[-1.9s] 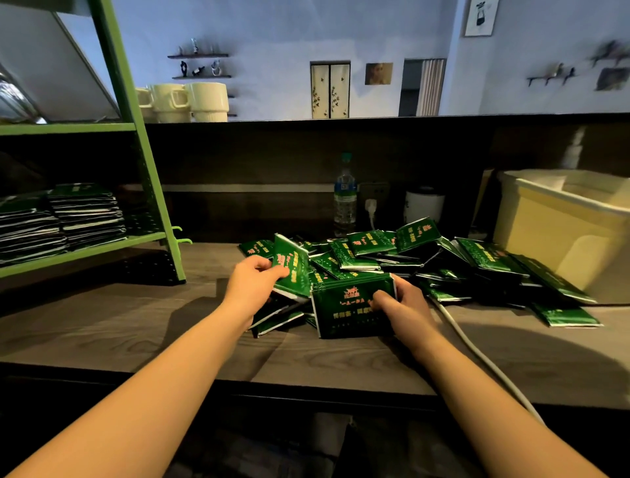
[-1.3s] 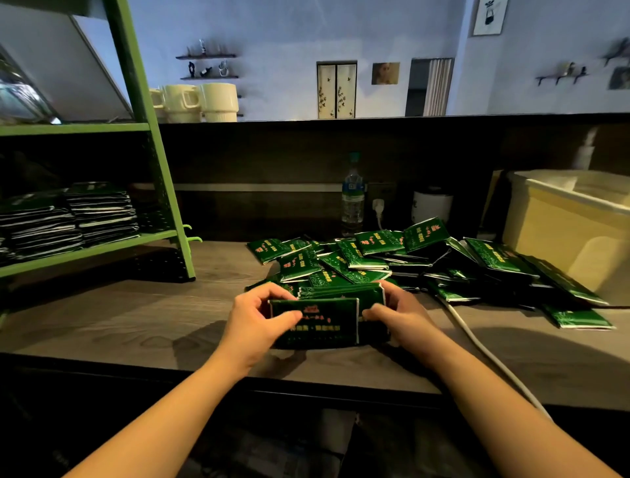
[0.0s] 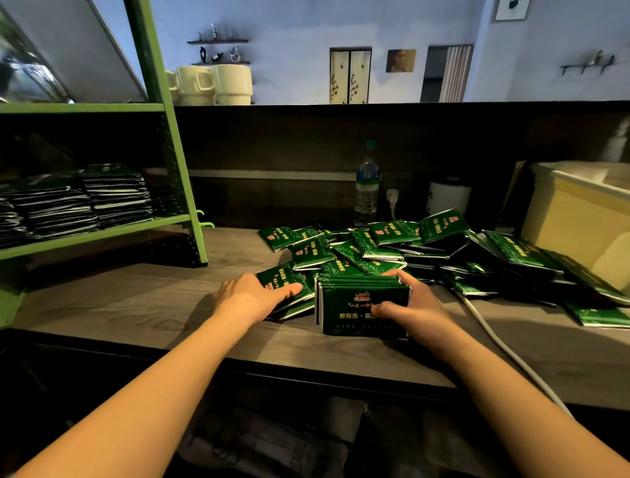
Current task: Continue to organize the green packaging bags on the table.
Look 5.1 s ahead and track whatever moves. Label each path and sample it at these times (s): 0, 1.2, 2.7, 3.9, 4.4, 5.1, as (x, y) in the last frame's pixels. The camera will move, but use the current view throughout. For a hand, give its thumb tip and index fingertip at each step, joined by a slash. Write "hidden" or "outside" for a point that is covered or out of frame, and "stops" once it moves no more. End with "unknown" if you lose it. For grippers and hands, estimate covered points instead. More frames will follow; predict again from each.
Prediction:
thick stack of green packets: (362, 306) (349, 306) (363, 306) (354, 309) (328, 310) (230, 271)
green packet: (285, 284) (336, 313) hidden hidden hidden hidden
left hand: (302, 281)/(259, 305) (326, 314)/(303, 286) (272, 288)/(260, 290) (351, 320)/(319, 272) (316, 328)/(314, 288) (232, 285)/(214, 258)
right hand: (371, 310)/(372, 285) (360, 314)/(371, 283) (371, 310)/(375, 282) (357, 330)/(368, 284) (340, 331)/(345, 287) (280, 271)/(301, 250)

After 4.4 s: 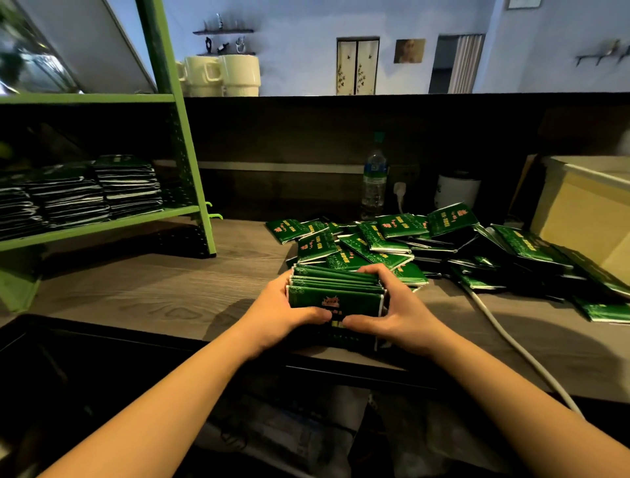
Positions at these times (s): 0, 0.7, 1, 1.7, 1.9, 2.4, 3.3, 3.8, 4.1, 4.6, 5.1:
thick stack of green packets: (336, 301) (238, 262) (241, 265) (243, 265) (245, 268) (242, 266) (239, 265) (235, 270) (242, 271) (241, 266) (238, 264)
green packet: hidden (306, 244) (322, 250) (254, 278) hidden hidden hidden hidden hidden hidden hidden
green packet: hidden hidden hidden hidden hidden hidden (315, 258) (289, 263) (247, 280) hidden hidden
left hand: (323, 319)/(321, 279) (240, 276)/(222, 249) (234, 265)/(226, 249) (247, 275)/(231, 251) (241, 276)/(225, 250) (237, 271)/(220, 249) (234, 269)/(220, 251) (225, 262)/(226, 251) (244, 281)/(226, 252) (240, 276)/(217, 246) (231, 274)/(211, 247)
right hand: (347, 322)/(352, 278) (287, 263)/(308, 242) (308, 244)/(314, 240) (277, 259)/(278, 254) (292, 247)/(302, 241) (311, 257)/(320, 248) (304, 265)/(330, 240) (307, 245)/(305, 234) (273, 259)/(283, 250) (295, 266)/(318, 236) (293, 270)/(296, 254)

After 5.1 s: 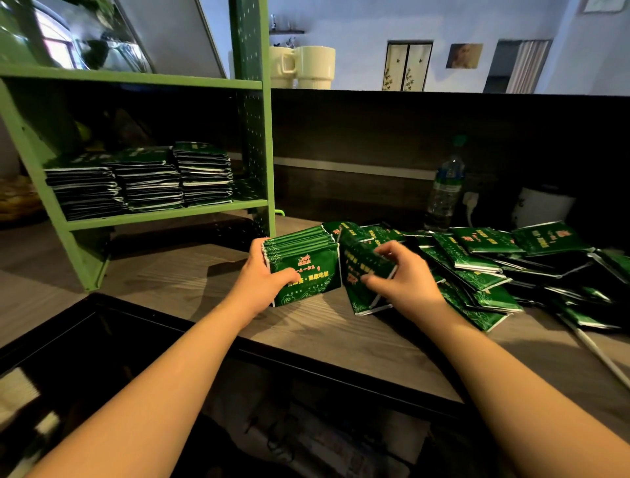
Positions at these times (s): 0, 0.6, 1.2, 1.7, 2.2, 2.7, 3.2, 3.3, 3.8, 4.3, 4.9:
thick stack of green packets: (302, 266) (299, 265) (304, 271) (314, 273) (299, 265) (303, 267) (307, 267) (308, 268) (304, 267) (301, 263) (312, 269)
green packet: (367, 270) (377, 248) (356, 252) (318, 288) hidden hidden hidden hidden hidden hidden hidden
green packet: hidden hidden hidden hidden (366, 280) (367, 279) (371, 275) (374, 265) (369, 251) (347, 264) (324, 280)
left hand: (295, 276)/(275, 245) (294, 275)/(278, 247) (299, 280)/(290, 248) (316, 289)/(296, 252) (301, 275)/(274, 244) (303, 280)/(278, 244) (303, 286)/(285, 248) (305, 287)/(285, 247) (311, 270)/(288, 246) (322, 286)/(290, 247) (319, 284)/(291, 247)
right hand: (364, 279)/(370, 263) (389, 240)/(390, 232) (367, 267)/(362, 256) (341, 282)/(349, 250) (350, 287)/(380, 259) (349, 297)/(386, 267) (361, 287)/(383, 250) (367, 272)/(377, 256) (365, 264)/(363, 259) (347, 281)/(351, 262) (344, 288)/(347, 271)

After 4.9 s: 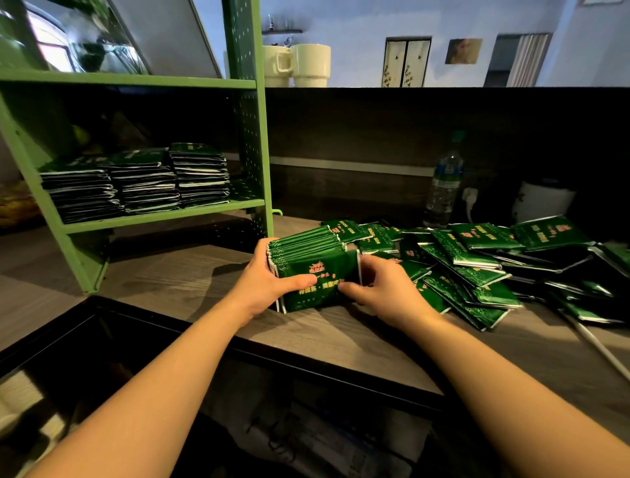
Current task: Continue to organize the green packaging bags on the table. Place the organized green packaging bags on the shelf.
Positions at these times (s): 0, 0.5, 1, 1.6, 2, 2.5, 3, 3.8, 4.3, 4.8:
thick stack of green packets: (309, 268) (324, 283) (310, 265) (325, 277) (292, 227) (186, 107) outside (38, 31) (40, 38) (16, 30)
left hand: (316, 283)/(288, 246) (314, 314)/(310, 264) (297, 271)/(292, 241) (334, 261)/(327, 244) (296, 190)/(286, 194) (165, 81)/(175, 95) outside/(44, 9) outside outside outside
right hand: (341, 286)/(344, 270) (333, 299)/(352, 243) (327, 287)/(337, 251) (321, 299)/(333, 255) (282, 235)/(297, 205) (155, 96)/(183, 99) outside/(87, 25) outside/(45, 38) outside/(39, 35) outside

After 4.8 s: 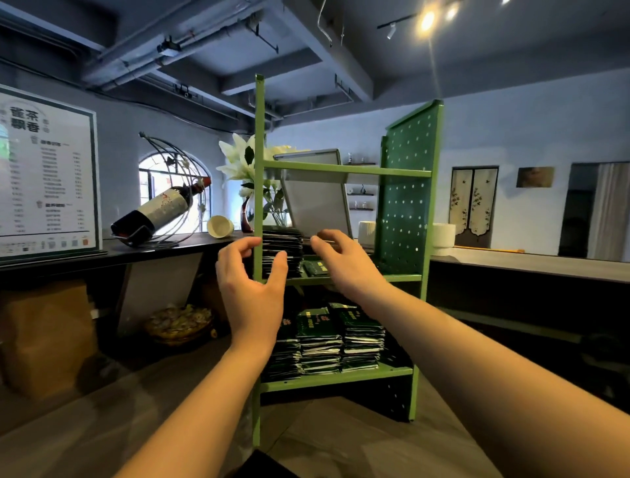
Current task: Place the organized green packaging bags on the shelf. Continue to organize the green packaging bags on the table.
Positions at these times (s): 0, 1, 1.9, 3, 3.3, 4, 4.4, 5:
thin stack of green packets: hidden hidden outside (544, 459) (532, 449) (509, 452) (515, 456) (510, 455)
green packet: hidden hidden hidden outside outside (525, 460) hidden hidden
left hand: (281, 253)/(261, 241) (536, 437)/(530, 422) outside/(531, 440) (531, 455)/(509, 418) (521, 444)/(515, 431) (502, 441)/(491, 428) (498, 454)/(497, 435) (491, 454)/(497, 437)
right hand: (312, 235)/(315, 229) (591, 457)/(586, 442) outside outside outside (534, 457)/(547, 449) (539, 463)/(554, 423) (610, 477)/(615, 471)

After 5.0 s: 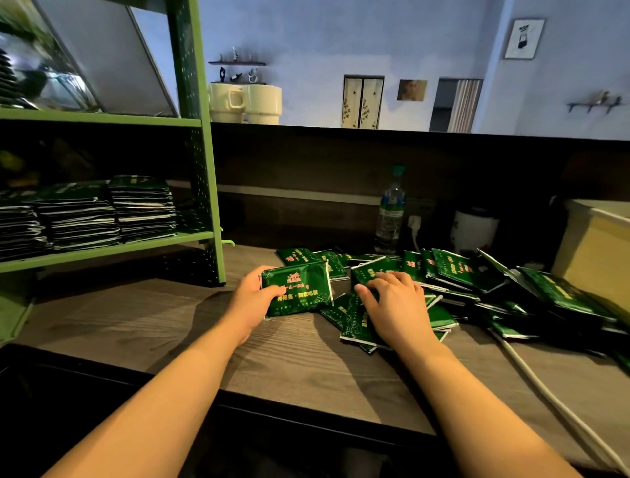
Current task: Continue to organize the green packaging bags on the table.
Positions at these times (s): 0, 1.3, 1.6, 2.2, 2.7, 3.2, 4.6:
green packet: (378, 273) (316, 294) hidden hidden hidden hidden hidden
green packet: hidden hidden hidden (394, 278) (363, 295) (337, 299) hidden
left hand: (282, 292)/(287, 277) (307, 297)/(291, 280) (286, 290)/(279, 276) (285, 291)/(278, 277) (286, 290)/(280, 276) (282, 288)/(284, 275) (287, 293)/(277, 270)
right hand: (359, 284)/(370, 282) (337, 295)/(347, 287) (361, 283)/(364, 275) (382, 287)/(405, 277) (364, 296)/(370, 283) (358, 286)/(359, 289) (346, 287)/(347, 267)

